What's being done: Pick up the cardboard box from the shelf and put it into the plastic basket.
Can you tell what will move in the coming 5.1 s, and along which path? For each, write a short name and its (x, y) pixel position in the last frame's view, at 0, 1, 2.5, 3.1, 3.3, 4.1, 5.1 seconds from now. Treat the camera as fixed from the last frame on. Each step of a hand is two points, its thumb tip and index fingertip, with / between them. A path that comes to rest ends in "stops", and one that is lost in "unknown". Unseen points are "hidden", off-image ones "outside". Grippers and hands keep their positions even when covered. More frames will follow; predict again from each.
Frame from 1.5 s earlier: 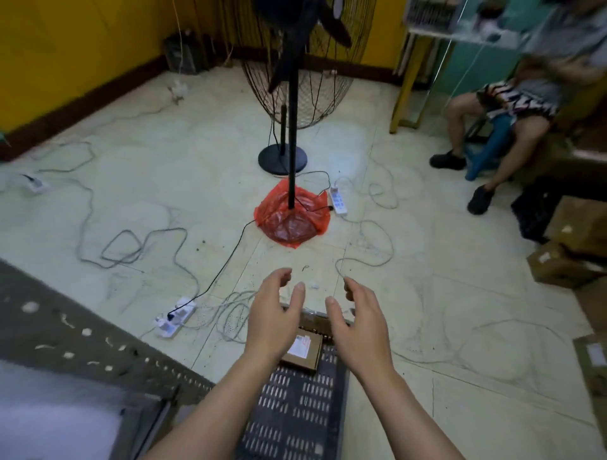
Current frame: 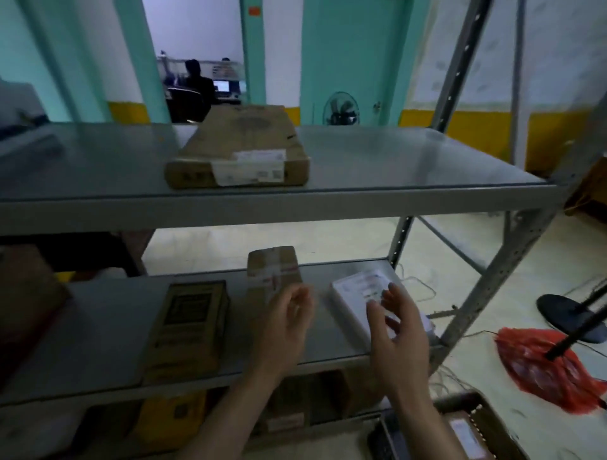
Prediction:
narrow brown cardboard box: (188, 330) (188, 330) (186, 318) (174, 322) (180, 323) (168, 304) (155, 314)
left hand: (313, 297)/(314, 287) (163, 317)/(154, 312) (171, 328)/(169, 330) (151, 320)/(160, 311) (154, 319)/(162, 310) (148, 305)/(136, 270) (127, 336)/(109, 285)
right hand: (372, 302)/(389, 282) (206, 315)/(226, 296) (192, 330)/(189, 320) (166, 324)/(181, 303) (169, 325)/(187, 306) (151, 307)/(178, 271) (128, 336)/(147, 283)

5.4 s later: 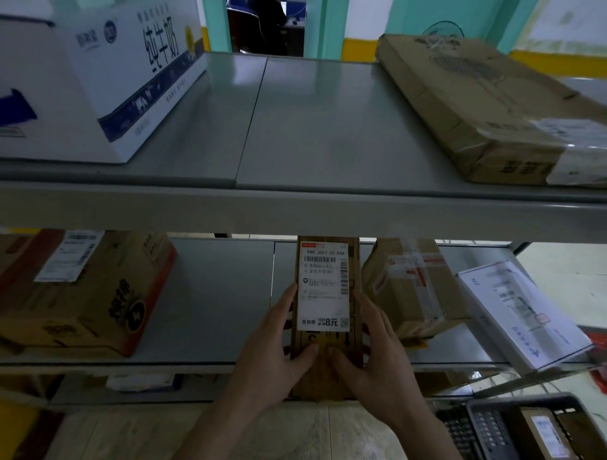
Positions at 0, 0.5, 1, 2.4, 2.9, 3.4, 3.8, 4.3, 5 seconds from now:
narrow brown cardboard box: (325, 311) (320, 297) (313, 291) stops
wide brown cardboard box with red-and-white tape: (414, 286) (414, 286) (414, 286) (414, 286) (414, 286) (414, 286) (430, 295) (422, 295) (415, 301)
left hand: (318, 343)/(294, 279) (314, 316)/(292, 259) (310, 293)/(295, 260) (313, 290)/(306, 269) (372, 280)/(361, 256) (424, 310)/(406, 280) (422, 319)/(407, 289) (458, 297)/(408, 287) (408, 327)/(401, 319)
right hand: (328, 349)/(354, 288) (321, 319)/(344, 265) (312, 295)/(326, 260) (340, 293)/(360, 268) (409, 286)/(421, 278) (442, 309)/(451, 287) (464, 303)/(464, 294) (448, 309)/(444, 303) (447, 326)/(461, 304)

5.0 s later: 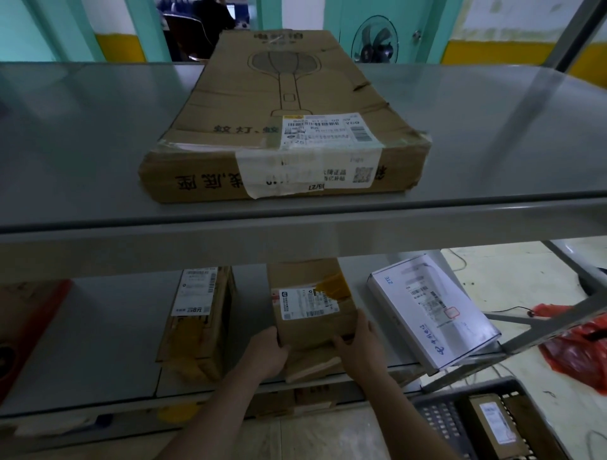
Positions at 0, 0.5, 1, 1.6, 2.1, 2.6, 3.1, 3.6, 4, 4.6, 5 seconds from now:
wide brown cardboard box with red-and-white tape: (311, 311) (316, 309) (323, 311) (317, 312) (315, 309) (314, 298) (318, 307) (316, 309) (317, 303) (309, 299) (306, 303)
left hand: (292, 342)/(290, 334) (305, 345)/(296, 332) (297, 311)/(288, 314) (298, 326)/(273, 296) (307, 336)/(273, 297) (304, 342)/(266, 290) (297, 372)/(255, 299) (295, 377)/(254, 301) (299, 362)/(256, 292) (304, 328)/(266, 290) (302, 327)/(268, 293)
right hand: (334, 336)/(353, 310) (338, 338)/(362, 327) (357, 336)/(368, 309) (355, 319)/(352, 297) (336, 338)/(351, 300) (340, 347)/(360, 291) (355, 384)/(374, 304) (353, 387)/(373, 307) (353, 375)/(371, 299) (334, 332)/(349, 288) (328, 331)/(338, 294)

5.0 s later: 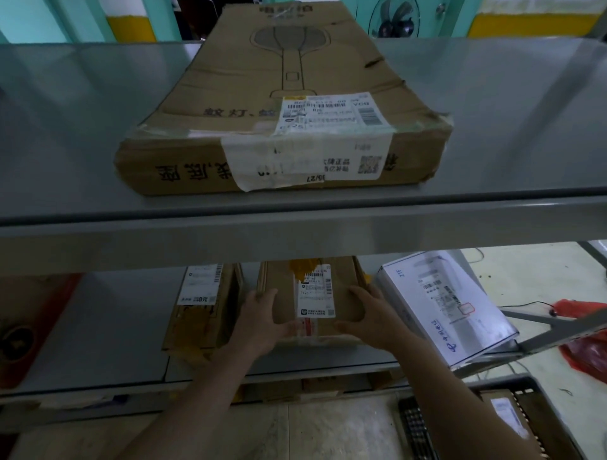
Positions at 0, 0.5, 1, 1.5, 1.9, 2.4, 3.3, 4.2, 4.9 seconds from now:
white ZTE router box: (446, 305) (446, 305) (446, 305) (462, 307) (458, 304) (446, 305) (447, 301) (487, 282) (519, 302)
left hand: (308, 321)/(274, 285) (304, 329)/(273, 295) (363, 299)/(351, 274) (459, 334)/(438, 308) (472, 358)/(437, 325) (464, 366)/(425, 316) (454, 355)/(419, 308) (481, 346)/(437, 273) (518, 388)/(475, 301)
right hand: (334, 325)/(346, 288) (334, 332)/(349, 291) (411, 321)/(431, 294) (497, 330)/(515, 310) (496, 332)/(507, 307) (482, 334)/(494, 313) (485, 337)/(492, 321) (527, 329)/(542, 280) (565, 367)/(582, 301)

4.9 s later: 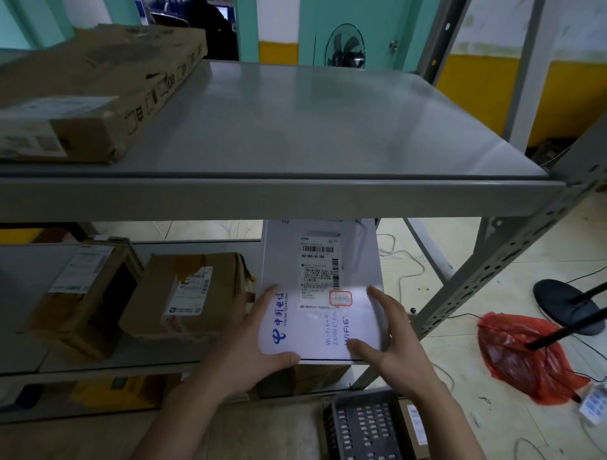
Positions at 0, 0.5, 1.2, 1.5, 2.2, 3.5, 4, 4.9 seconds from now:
white ZTE router box: (322, 286) (318, 291) (324, 294) (338, 322) (415, 458) (420, 445) (392, 448) (368, 447)
left hand: (300, 358)/(278, 283) (297, 364)/(271, 289) (307, 371)/(277, 289) (316, 394)/(289, 307) (369, 459)/(358, 419) (397, 459)/(385, 447) outside/(363, 452) outside/(341, 447)
right hand: (350, 342)/(370, 286) (345, 350)/(366, 294) (353, 345)/(384, 293) (370, 370)/(395, 328) outside outside/(449, 443) outside/(417, 444) outside/(393, 450)

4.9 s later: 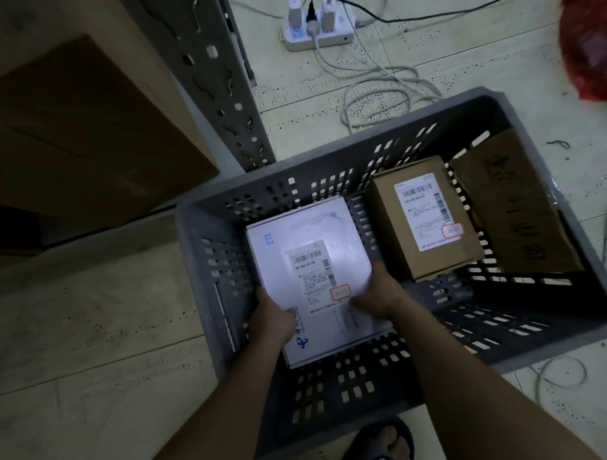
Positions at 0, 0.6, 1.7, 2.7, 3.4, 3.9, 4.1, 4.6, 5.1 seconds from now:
white ZTE router box: (315, 280) (315, 277) (315, 305) (315, 305) (315, 305) hidden hidden hidden hidden

